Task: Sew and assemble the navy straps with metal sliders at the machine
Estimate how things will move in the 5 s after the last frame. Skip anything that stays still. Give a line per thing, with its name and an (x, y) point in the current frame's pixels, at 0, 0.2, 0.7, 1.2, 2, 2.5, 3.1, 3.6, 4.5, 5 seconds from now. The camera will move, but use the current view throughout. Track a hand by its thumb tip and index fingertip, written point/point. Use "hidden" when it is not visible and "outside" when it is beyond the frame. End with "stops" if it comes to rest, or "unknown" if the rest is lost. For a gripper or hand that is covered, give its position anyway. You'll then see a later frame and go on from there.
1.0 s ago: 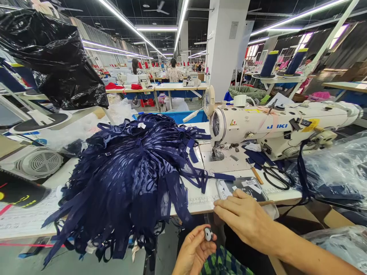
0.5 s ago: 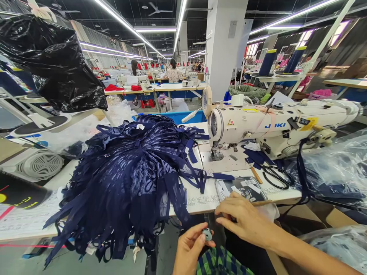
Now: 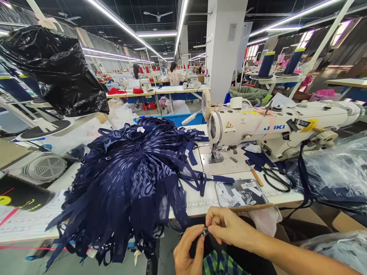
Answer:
metal bobbin case: (205, 231) (203, 227) (204, 227) (204, 227) (203, 226) (203, 224) (204, 224) (199, 227) (205, 229) (204, 231)
left hand: (202, 239)/(205, 231) (200, 237)/(204, 229) (200, 235)/(203, 226) (201, 234)/(203, 226) (198, 235)/(202, 226) (196, 234)/(203, 225) (196, 234)/(203, 225) (198, 228)/(197, 223) (200, 226)/(204, 221) (202, 229)/(204, 224)
right hand: (211, 231)/(208, 230) (206, 229)/(205, 223) (206, 229)/(203, 225) (207, 229)/(204, 225) (207, 229)/(202, 224) (206, 228)/(202, 222) (209, 227)/(202, 220) (210, 229)/(200, 222) (206, 217)/(209, 222) (214, 198)/(217, 204)

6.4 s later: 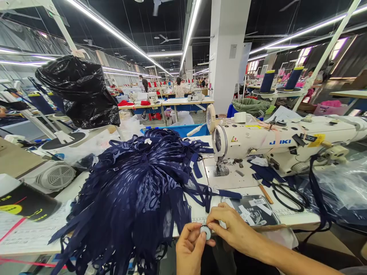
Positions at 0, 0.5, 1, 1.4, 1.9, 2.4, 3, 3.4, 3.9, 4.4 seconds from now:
metal bobbin case: (205, 232) (206, 232) (199, 213) (213, 188) (216, 174) (217, 173) (213, 173) (207, 172) stops
small silver bobbin: (205, 232) (206, 232) (199, 213) hidden hidden hidden hidden hidden hidden hidden
left hand: (208, 232)/(201, 228) (208, 231)/(201, 228) (199, 214)/(195, 208) (209, 193)/(214, 188) (219, 178)/(216, 173) (217, 174)/(216, 170) (212, 173)/(212, 171) (206, 171)/(206, 171) stops
right hand: (209, 223)/(211, 233) (211, 223)/(211, 232) (214, 201)/(210, 202) (217, 182)/(213, 194) (221, 181)/(218, 189) (222, 187)/(223, 197) (231, 172)/(230, 182) (221, 190)/(225, 199) (238, 178)/(233, 178) unknown

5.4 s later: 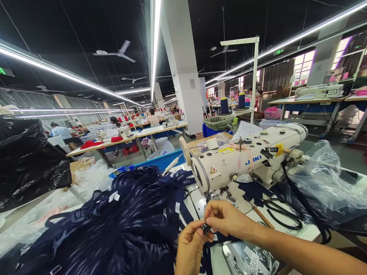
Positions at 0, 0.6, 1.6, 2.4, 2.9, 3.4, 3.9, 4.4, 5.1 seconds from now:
metal bobbin case: (206, 228) (208, 229) (203, 223) (200, 222) (210, 228) (211, 230) (205, 223) (200, 221) (202, 217)
left hand: (203, 230)/(205, 224) (206, 232)/(208, 225) (203, 229)/(200, 223) (201, 230)/(198, 220) (207, 228)/(210, 221) (207, 230)/(211, 222) (205, 227)/(204, 220) (198, 222)/(197, 217) (201, 217)/(200, 214)
right hand: (207, 223)/(206, 222) (211, 228)/(208, 222) (205, 225)/(210, 224) (202, 222)/(208, 237) (210, 223)/(214, 229) (213, 226)/(213, 229) (206, 222)/(213, 229) (220, 263)/(224, 271) (245, 202)/(242, 200)

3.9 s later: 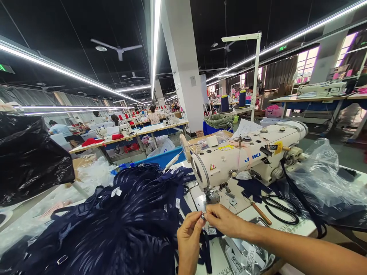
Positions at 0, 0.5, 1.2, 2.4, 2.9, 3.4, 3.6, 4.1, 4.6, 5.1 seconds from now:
metal bobbin case: (204, 218) (199, 215) (201, 212) (246, 227) (247, 231) (255, 254) (261, 258) (243, 247) (230, 244) (230, 245)
small silver bobbin: (233, 202) (233, 202) (233, 202) (262, 222) (251, 231) (260, 251) (264, 260) (245, 248) (231, 245) (230, 245)
left hand: (204, 221)/(203, 215) (197, 216)/(196, 212) (200, 212)/(199, 209) (247, 228)/(240, 221) (250, 237)/(241, 226) (258, 253)/(254, 239) (260, 259)/(257, 244) (244, 250)/(238, 238) (231, 244)/(230, 238) (231, 245)/(230, 238)
right hand: (205, 217)/(212, 223) (218, 255)/(221, 262) (243, 198)/(240, 196) (265, 220)/(255, 226) (256, 240)/(242, 219) (253, 234)/(234, 226) (246, 220)/(234, 220) (246, 226)/(251, 237) (255, 256)/(253, 269) (248, 238)/(253, 254)

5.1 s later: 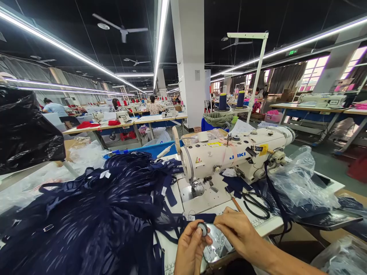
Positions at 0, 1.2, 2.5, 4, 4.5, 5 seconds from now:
metal bobbin case: (202, 229) (195, 233) (195, 236) hidden hidden hidden
small silver bobbin: (201, 229) (194, 234) (194, 236) hidden hidden hidden
left hand: (203, 229)/(203, 224) (196, 234)/(193, 230) (197, 237)/(194, 231) unknown
right hand: (218, 225)/(220, 238) (215, 238)/(215, 253) (216, 240)/(215, 254) (239, 185)/(238, 192) (223, 222)/(226, 228) (219, 206)/(217, 208)

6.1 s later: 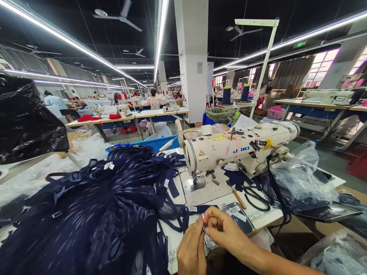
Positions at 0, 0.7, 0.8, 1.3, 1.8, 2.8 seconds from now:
metal bobbin case: (205, 226) (204, 227) (203, 228) (203, 228) (204, 239) (206, 229)
small silver bobbin: hidden hidden hidden hidden (204, 240) (206, 230)
left hand: (199, 235)/(203, 219) (197, 237)/(202, 224) (197, 238)/(202, 225) (195, 242)/(202, 229) (205, 240)/(209, 231) (198, 234)/(203, 224)
right hand: (206, 232)/(207, 225) (207, 234)/(205, 225) (207, 234)/(205, 225) (206, 237)/(204, 227) (203, 219)/(199, 217) (204, 220)/(207, 229)

